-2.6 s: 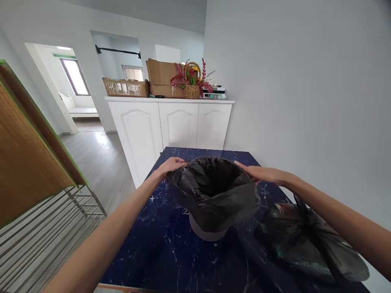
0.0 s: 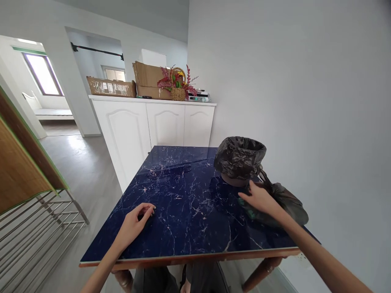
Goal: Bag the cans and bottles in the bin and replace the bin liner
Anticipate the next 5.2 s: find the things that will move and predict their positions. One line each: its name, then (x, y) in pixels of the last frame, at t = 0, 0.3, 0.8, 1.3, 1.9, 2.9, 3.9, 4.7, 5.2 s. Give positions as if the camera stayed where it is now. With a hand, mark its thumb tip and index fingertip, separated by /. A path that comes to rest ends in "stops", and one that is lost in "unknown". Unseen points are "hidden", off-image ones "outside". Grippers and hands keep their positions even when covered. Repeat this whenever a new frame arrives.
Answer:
translucent black garbage bag: (276, 204) (276, 204) (276, 204) (276, 204) (276, 204) (276, 204) (268, 205) (193, 224) (192, 221)
left hand: (154, 208)/(155, 209) (155, 208)/(155, 209) (155, 209)/(156, 210) (155, 209)/(155, 210) (155, 208)/(155, 207) (155, 208)/(155, 208) (156, 209)/(155, 208) (186, 210)/(190, 204) (167, 200)/(172, 195)

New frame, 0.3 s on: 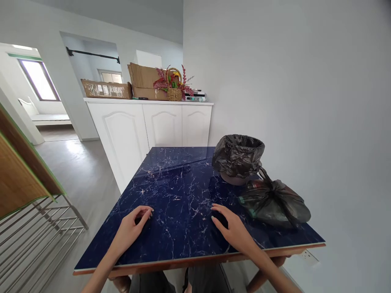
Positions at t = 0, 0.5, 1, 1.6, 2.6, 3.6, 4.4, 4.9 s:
translucent black garbage bag: (275, 203) (275, 203) (275, 203) (275, 203) (275, 203) (269, 204) (192, 225) (191, 223)
left hand: (152, 210)/(153, 211) (153, 211)/(154, 212) (153, 211)/(153, 212) (153, 210)/(153, 209) (153, 210)/(153, 210) (153, 211)/(153, 210) (185, 211)/(189, 205) (165, 201)/(169, 196)
right hand: (216, 217)/(211, 210) (217, 217)/(211, 216) (217, 218)/(212, 217) (218, 215)/(212, 214) (218, 215)/(212, 214) (275, 191)/(275, 186) (197, 212)/(192, 204) (218, 205)/(213, 197)

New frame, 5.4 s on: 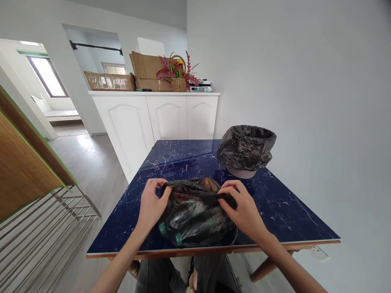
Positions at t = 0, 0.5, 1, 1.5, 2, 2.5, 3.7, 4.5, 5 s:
translucent black garbage bag: (195, 213) (195, 212) (194, 234) (193, 226) (195, 214) (202, 216) (196, 208) (201, 212) (196, 210)
clear bottle with teal cap: hidden hidden hidden hidden (178, 204) (183, 199) (141, 163) stops
clear bottle with teal cap: hidden hidden hidden (189, 238) (189, 238) (203, 212) (214, 208) (206, 198) (158, 205)
left hand: (170, 185)/(167, 184) (161, 197)/(153, 187) (166, 251)/(167, 258) (163, 242)/(151, 233) (168, 208)/(162, 199) (170, 207)/(170, 196) (139, 147)/(136, 145) (168, 224)/(173, 220) (152, 201)/(154, 184)
right hand: (222, 196)/(220, 196) (246, 243)/(251, 243) outside/(221, 291) (200, 246)/(189, 226) (195, 224)/(191, 202) (219, 217)/(216, 196) (223, 215)/(221, 197) (218, 209)/(217, 193) (199, 223)/(194, 202)

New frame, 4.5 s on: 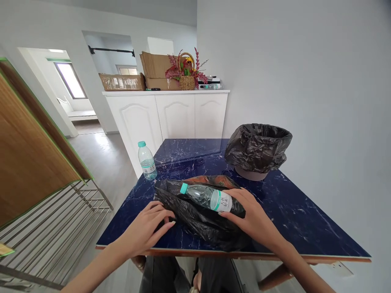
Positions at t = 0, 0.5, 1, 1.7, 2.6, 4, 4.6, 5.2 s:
translucent black garbage bag: (205, 214) (199, 212) (199, 212) (202, 204) (203, 207) (198, 202) stops
clear bottle with teal cap: (211, 199) (160, 205) (130, 176) (138, 170) stops
orange soda can: hidden hidden hidden (225, 187) (214, 196) (130, 190) stops
orange soda can: hidden hidden hidden hidden (192, 185) (200, 187) (190, 214) (115, 212)
left hand: (171, 223)/(176, 219) (154, 200)/(157, 183) (138, 169)/(126, 167) (170, 199)/(177, 194) (196, 206)/(191, 179) (138, 187)/(121, 181) (189, 238)/(185, 200) (128, 220)/(114, 218)
right hand: (223, 211)/(222, 194) (202, 224)/(198, 203) (218, 214)/(210, 202) (223, 193)/(219, 182) (214, 212)/(209, 186) (205, 195)/(197, 181) (196, 227)/(185, 198) (207, 223)/(199, 206)

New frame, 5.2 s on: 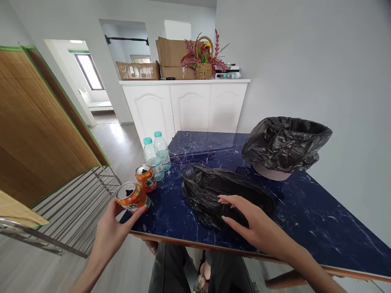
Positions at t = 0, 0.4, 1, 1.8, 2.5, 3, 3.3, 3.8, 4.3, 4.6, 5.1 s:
translucent black garbage bag: (223, 198) (223, 198) (249, 212) (244, 203) (267, 229) (251, 223) (236, 221) (235, 213) (224, 196) (224, 193) (225, 200)
right hand: (227, 219)/(218, 200) (244, 220)/(236, 203) (258, 222)/(244, 212) (229, 200)/(222, 192) unknown

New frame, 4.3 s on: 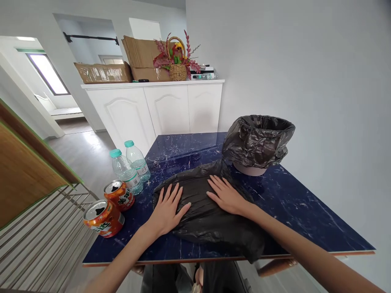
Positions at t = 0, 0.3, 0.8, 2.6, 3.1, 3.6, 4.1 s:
translucent black garbage bag: (205, 208) (202, 209) (205, 214) (206, 233) (210, 217) (214, 218) (218, 212)
left hand: (188, 208)/(185, 187) (172, 220)/(176, 197) (169, 244)/(173, 212) unknown
right hand: (205, 195)/(206, 182) (228, 255)/(212, 214) (262, 262)/(229, 244) (186, 255)/(180, 238) (216, 221)/(218, 192) (224, 257)/(211, 231) (216, 223)/(207, 200)

